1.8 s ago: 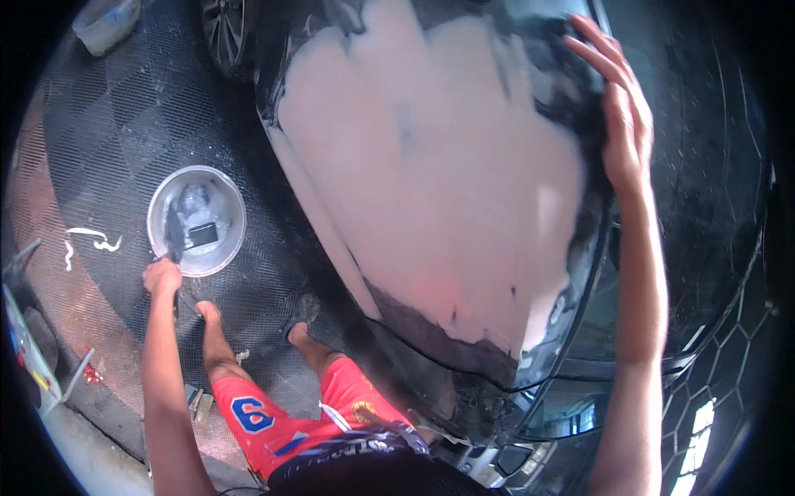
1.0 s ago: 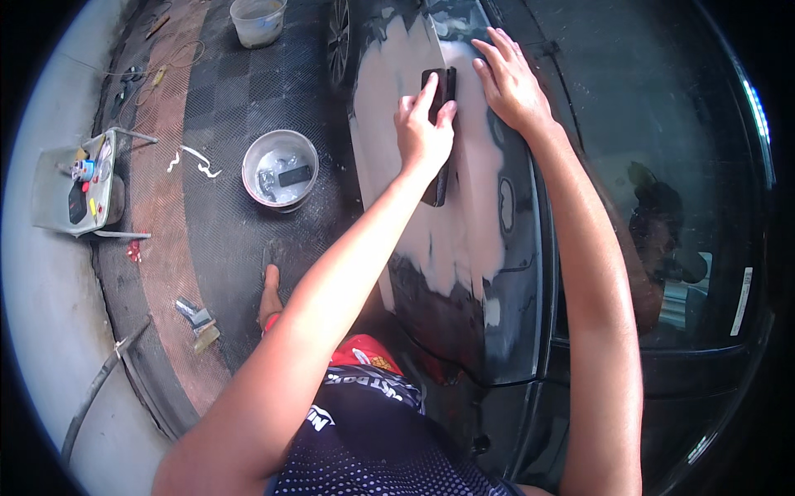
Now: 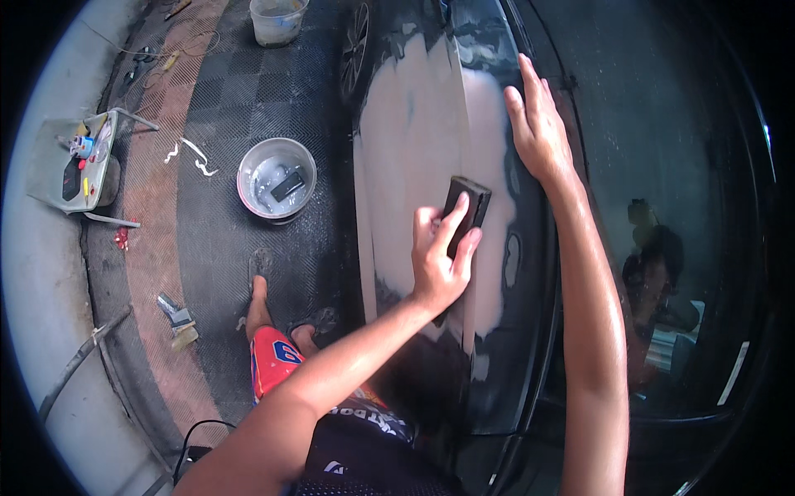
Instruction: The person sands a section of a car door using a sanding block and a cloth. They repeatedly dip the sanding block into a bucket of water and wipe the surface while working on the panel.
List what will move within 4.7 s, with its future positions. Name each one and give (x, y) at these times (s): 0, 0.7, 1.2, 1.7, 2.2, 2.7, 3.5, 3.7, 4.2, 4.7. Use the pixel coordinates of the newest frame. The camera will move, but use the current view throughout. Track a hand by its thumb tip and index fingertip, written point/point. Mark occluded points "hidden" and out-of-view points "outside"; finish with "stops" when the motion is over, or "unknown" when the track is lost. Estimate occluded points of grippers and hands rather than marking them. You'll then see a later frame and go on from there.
long black sanding block: (456, 246) (439, 115) (459, 239) (465, 347) (454, 191) (456, 351) (463, 349) (444, 243) (466, 307) (458, 324)
left hand: (473, 228)/(466, 196) (453, 77)/(437, 57) (475, 212)/(458, 180) (488, 331)/(482, 301) (466, 145)/(445, 118) (474, 337)/(469, 315) (479, 337)/(474, 314) (463, 206)/(446, 182) (478, 287)/(471, 259) (474, 307)/(469, 282)
right hand: (511, 91)/(525, 58) (499, 95)/(510, 59) (511, 94)/(521, 63) (509, 77)/(516, 49) (522, 198)/(529, 155) (522, 179)/(531, 138) (524, 174)/(533, 135) (515, 165)/(522, 125) (524, 178)/(533, 138) (518, 181)/(527, 139)

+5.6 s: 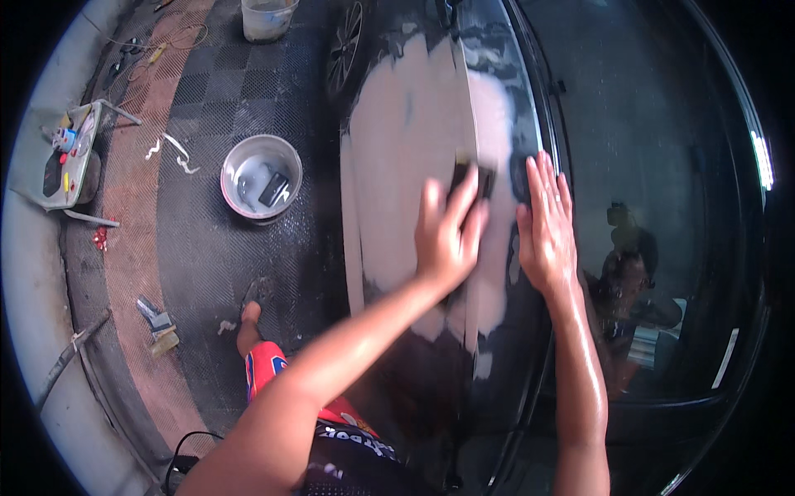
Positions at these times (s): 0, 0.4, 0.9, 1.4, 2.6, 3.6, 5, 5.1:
long black sanding block: (463, 231) (464, 188) (457, 216) (461, 191) (473, 285) (468, 287) (461, 169) (447, 92)
left hand: (482, 205)/(474, 172) (480, 152)/(468, 123) (479, 175)/(465, 144) (478, 161)/(466, 129) (493, 256)/(479, 226) (485, 266)/(481, 234) (479, 128)/(466, 104) (455, 45)/(435, 35)
right hand: (528, 206)/(533, 160) (528, 214)/(533, 164) (529, 212)/(533, 160) (530, 215)/(533, 161) (532, 177)/(542, 138) (526, 190)/(539, 145) (528, 213)/(537, 162) (528, 208)/(536, 158)

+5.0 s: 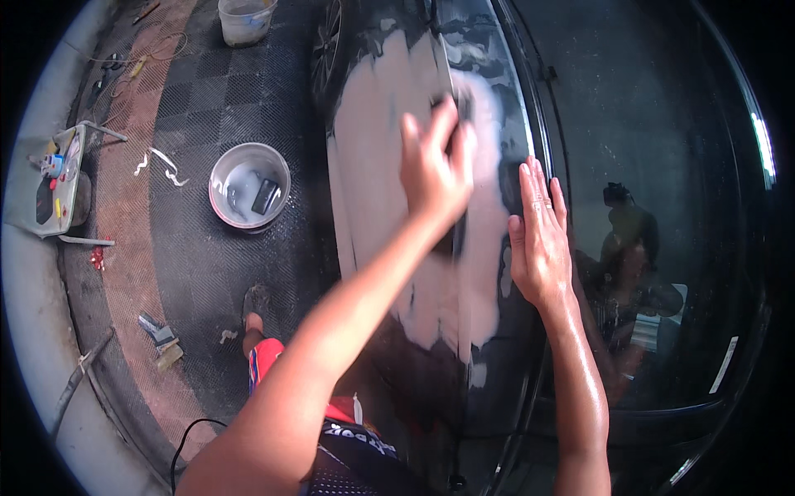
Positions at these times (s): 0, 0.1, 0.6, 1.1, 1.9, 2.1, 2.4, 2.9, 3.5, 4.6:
long black sanding block: (446, 174) (428, 90) (182, 392) (159, 451) (104, 384) (93, 366) (103, 372) (97, 368) hidden (330, 402)
left hand: (464, 129)/(448, 104) (434, 39)/(412, 30) (180, 367)/(169, 353) (157, 438)/(149, 433) (99, 381)/(94, 364) (100, 363)/(97, 351) (108, 353)/(104, 335) (105, 362)/(101, 346) (121, 355)/(119, 332) (318, 427)/(360, 422)
right hand: (518, 218)/(526, 165) (518, 214)/(525, 161) (495, 193)/(508, 151) outside unknown

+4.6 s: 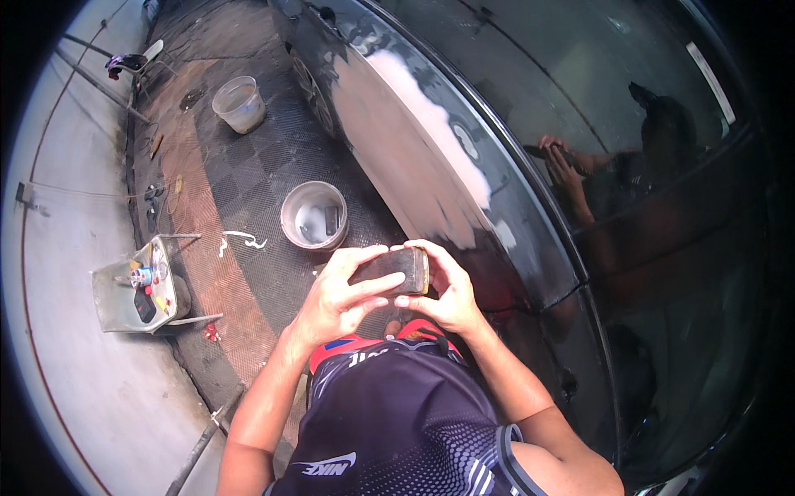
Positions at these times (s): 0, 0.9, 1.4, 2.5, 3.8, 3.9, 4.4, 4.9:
long black sanding block: (379, 273) (250, 234) (263, 245) (255, 248) (216, 319) (220, 343) (229, 373) (238, 249)
dark grey cloth: (308, 217) (308, 217) (308, 217) (304, 244) (413, 173) (472, 191) (449, 145) (330, 55)
left hand: (383, 307)/(400, 276) (239, 229)/(251, 225) (252, 241)/(262, 239) (247, 241)/(254, 243) (213, 316)/(209, 306) (217, 337)/(211, 328) (229, 368)/(223, 358) (238, 243)/(237, 232)
right hand: (397, 305)/(408, 242) (320, 239)/(328, 238) (313, 243)/(319, 251) (301, 242)/(312, 247) (405, 204)/(418, 171) (456, 223)/(468, 180) (445, 177)/(442, 138) (322, 70)/(328, 59)

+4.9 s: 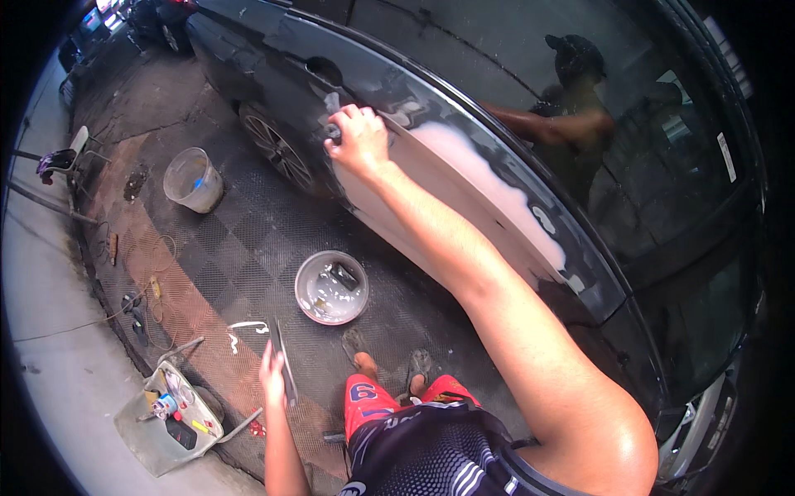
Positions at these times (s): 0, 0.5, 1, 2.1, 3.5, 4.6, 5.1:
long black sanding block: (284, 362) (374, 225) (467, 206) (494, 218) (549, 271) (497, 239) (483, 217)
dark grey cloth: (337, 122) (387, 175) (500, 144) hidden (508, 144) stops
left hand: (283, 357)/(272, 343) (354, 208)/(358, 201) (476, 195)/(442, 181) (487, 198)/(462, 194) (545, 251)/(531, 249) (503, 224)/(485, 218) (484, 196)/(458, 192)
right hand: (333, 143)/(336, 126) (376, 185)/(389, 166) (501, 159)/(499, 140) (505, 148)/(507, 137) (510, 150)/(513, 139) (500, 157)/(495, 140) (503, 153)/(498, 138)

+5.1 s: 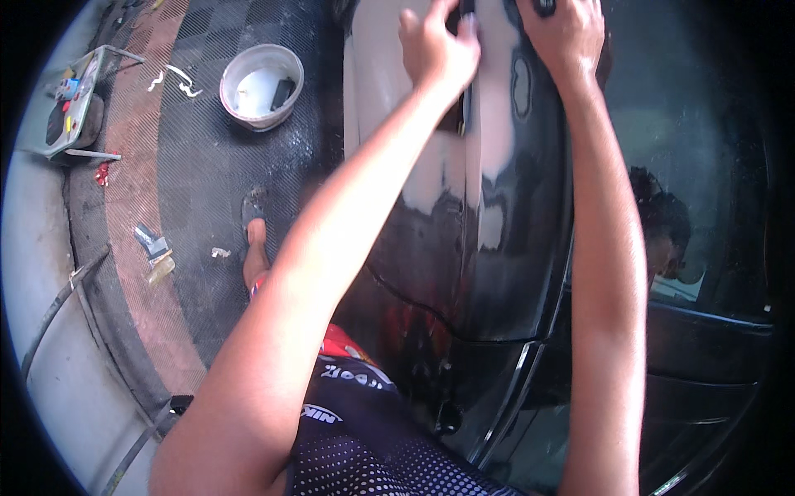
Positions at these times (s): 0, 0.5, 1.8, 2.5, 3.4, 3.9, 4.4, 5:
long black sanding block: (455, 62) (451, 11) (466, 23) (420, 140) (184, 112) (131, 182) (154, 145) (378, 72)
dark grey cloth: (544, 6) outside (542, 12) (526, 7) outside outside outside outside
left hand: (476, 36)/(455, 13) outside outside (432, 113)/(416, 76) (189, 95)/(182, 80) (129, 164)/(124, 155) (155, 129)/(151, 115) (387, 41)/(377, 18)
right hand: (536, 0)/outside (517, 10)/outside (533, 23)/outside (523, 18)/outside outside outside outside outside

